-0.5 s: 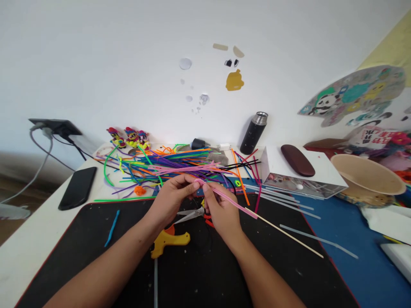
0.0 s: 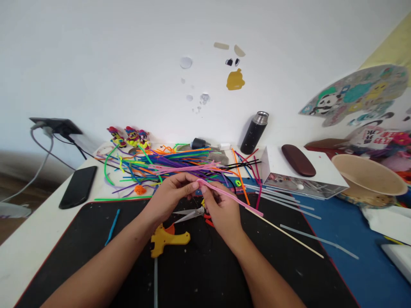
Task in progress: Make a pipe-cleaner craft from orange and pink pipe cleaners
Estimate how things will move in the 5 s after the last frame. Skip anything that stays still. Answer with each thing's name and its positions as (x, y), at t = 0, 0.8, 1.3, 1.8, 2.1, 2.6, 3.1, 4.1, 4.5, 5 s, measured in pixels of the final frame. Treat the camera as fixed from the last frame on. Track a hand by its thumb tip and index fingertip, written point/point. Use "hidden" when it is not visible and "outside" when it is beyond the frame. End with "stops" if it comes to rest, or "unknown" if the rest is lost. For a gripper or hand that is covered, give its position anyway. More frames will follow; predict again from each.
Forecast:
pink pipe cleaner with coiled end: (228, 196) (217, 182) (206, 212) (203, 213) (202, 211) (203, 206) (203, 203) (204, 203) (200, 206) (199, 205)
left hand: (202, 184)/(200, 186) (193, 178)/(190, 176) (191, 192)/(188, 191) (194, 189)/(191, 188) (198, 185)/(194, 184) (202, 183)/(196, 180) (202, 183)/(199, 178) (174, 164)/(170, 167) (171, 157)/(161, 175) (168, 160)/(164, 167)
right hand: (202, 186)/(196, 186) (205, 182)/(201, 185) (200, 186)/(197, 193) (194, 193)/(194, 201) (196, 190)/(196, 199) (200, 185)/(199, 189) (199, 186)/(201, 193) (199, 185)/(201, 195) (196, 188)/(198, 198) (195, 188)/(198, 198)

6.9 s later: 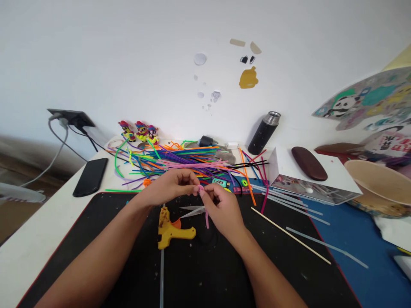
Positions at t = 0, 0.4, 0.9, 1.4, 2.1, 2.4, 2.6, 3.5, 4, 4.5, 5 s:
pink pipe cleaner with coiled end: (205, 202) (209, 199) (212, 201) (209, 204) (206, 204) (206, 201) (207, 200) (210, 197) (211, 194) (211, 194) (210, 198)
left hand: (203, 190)/(200, 190) (208, 184)/(203, 185) (212, 188)/(206, 189) (210, 188)/(205, 189) (205, 191)/(203, 192) (205, 186)/(201, 187) (207, 184)/(202, 186) (208, 183)/(203, 185) (210, 182)/(204, 183) (212, 184)/(208, 184) (206, 180)/(205, 184)
right hand: (201, 190)/(199, 196) (206, 185)/(205, 194) (209, 183)/(209, 193) (206, 188)/(206, 195) (203, 191)/(202, 198) (203, 189)/(202, 196) (204, 189)/(203, 195) (207, 184)/(207, 193) (209, 183)/(208, 191) (210, 185)/(210, 192) (207, 185)/(209, 196)

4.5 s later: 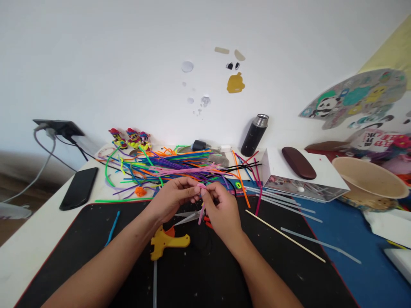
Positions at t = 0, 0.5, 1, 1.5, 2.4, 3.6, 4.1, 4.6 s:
pink pipe cleaner with coiled end: (203, 199) (202, 203) (198, 209) (200, 199) (203, 199) (200, 205) (202, 203) (201, 199)
right hand: (202, 189)/(202, 197) (198, 190)/(201, 201) (196, 196)/(197, 204) (199, 191)/(197, 196) (201, 189)/(199, 198) (198, 193)/(196, 198) stops

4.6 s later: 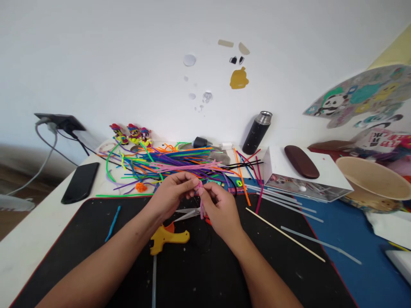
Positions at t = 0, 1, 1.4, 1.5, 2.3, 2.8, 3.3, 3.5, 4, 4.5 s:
pink pipe cleaner with coiled end: (201, 196) (200, 199) (200, 201) (200, 201) (202, 200) (198, 200) (197, 201) (192, 201) (182, 185) (186, 183)
left hand: (202, 181)/(196, 185) (201, 181)/(196, 184) (200, 179)/(194, 183) (201, 180)/(195, 183) (203, 183)/(199, 188) (148, 146)/(150, 145) (145, 189)/(142, 185) (143, 218)/(144, 214) (143, 204)/(147, 202) (132, 187)/(131, 181)
right hand: (199, 188)/(196, 196) (198, 189)/(195, 196) (199, 187)/(195, 194) (200, 186)/(196, 194) (200, 187)/(200, 196) (194, 189)/(196, 198) (192, 190)/(196, 199) (188, 189)/(192, 198) (178, 177)/(182, 185) (181, 175)/(186, 183)

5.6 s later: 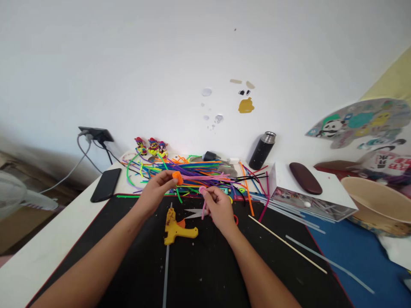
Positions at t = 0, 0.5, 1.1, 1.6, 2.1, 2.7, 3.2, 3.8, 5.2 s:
pink pipe cleaner with coiled end: (204, 198) (213, 193) (212, 193) (212, 193) (214, 192) (211, 195) (211, 198) (210, 200) (200, 210)
orange pipe-cleaner coil: (177, 178) (200, 171) (196, 174) (198, 176) (200, 179) (203, 184) (206, 186) (205, 187) (183, 165)
left hand: (180, 179)/(179, 177) (200, 170)/(201, 171) (197, 175)/(197, 171) (199, 176)/(199, 176) (204, 181)/(202, 179) (207, 188)/(208, 183) (209, 189)/(212, 183) (210, 194)/(211, 184) (185, 169)/(188, 165)
right hand: (202, 189)/(203, 197) (212, 182)/(212, 191) (210, 183)/(210, 192) (210, 182)/(211, 191) (212, 181)/(212, 190) (210, 184)/(211, 192) (208, 185)/(210, 194) (206, 186)/(208, 195) (193, 201)/(196, 206)

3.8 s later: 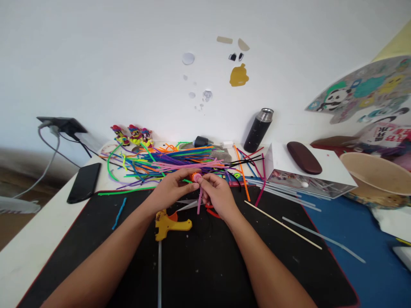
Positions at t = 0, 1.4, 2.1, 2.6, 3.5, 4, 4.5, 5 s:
pink pipe cleaner with coiled end: (201, 191) (192, 201) stops
orange pipe-cleaner coil: (195, 177) (165, 155) (163, 155) (162, 156) (171, 163) (179, 166) (179, 167) (170, 159)
yellow hot glue gun: (167, 225) (167, 225) (167, 225) (166, 225) (194, 185) (204, 183) (208, 182) (208, 182)
left hand: (200, 184)/(203, 172) (166, 160)/(173, 154) (165, 159)/(173, 155) (164, 159)/(170, 155) (174, 165)/(177, 160) (180, 170)/(182, 164) (181, 169)/(182, 165) (169, 156)/(172, 158)
right hand: (196, 177)/(199, 185) (184, 192)/(189, 197) (169, 237)/(170, 213) (171, 234)/(169, 218) (185, 186)/(188, 195) (194, 184)/(196, 194) (203, 181)/(199, 190) (203, 181)/(197, 188)

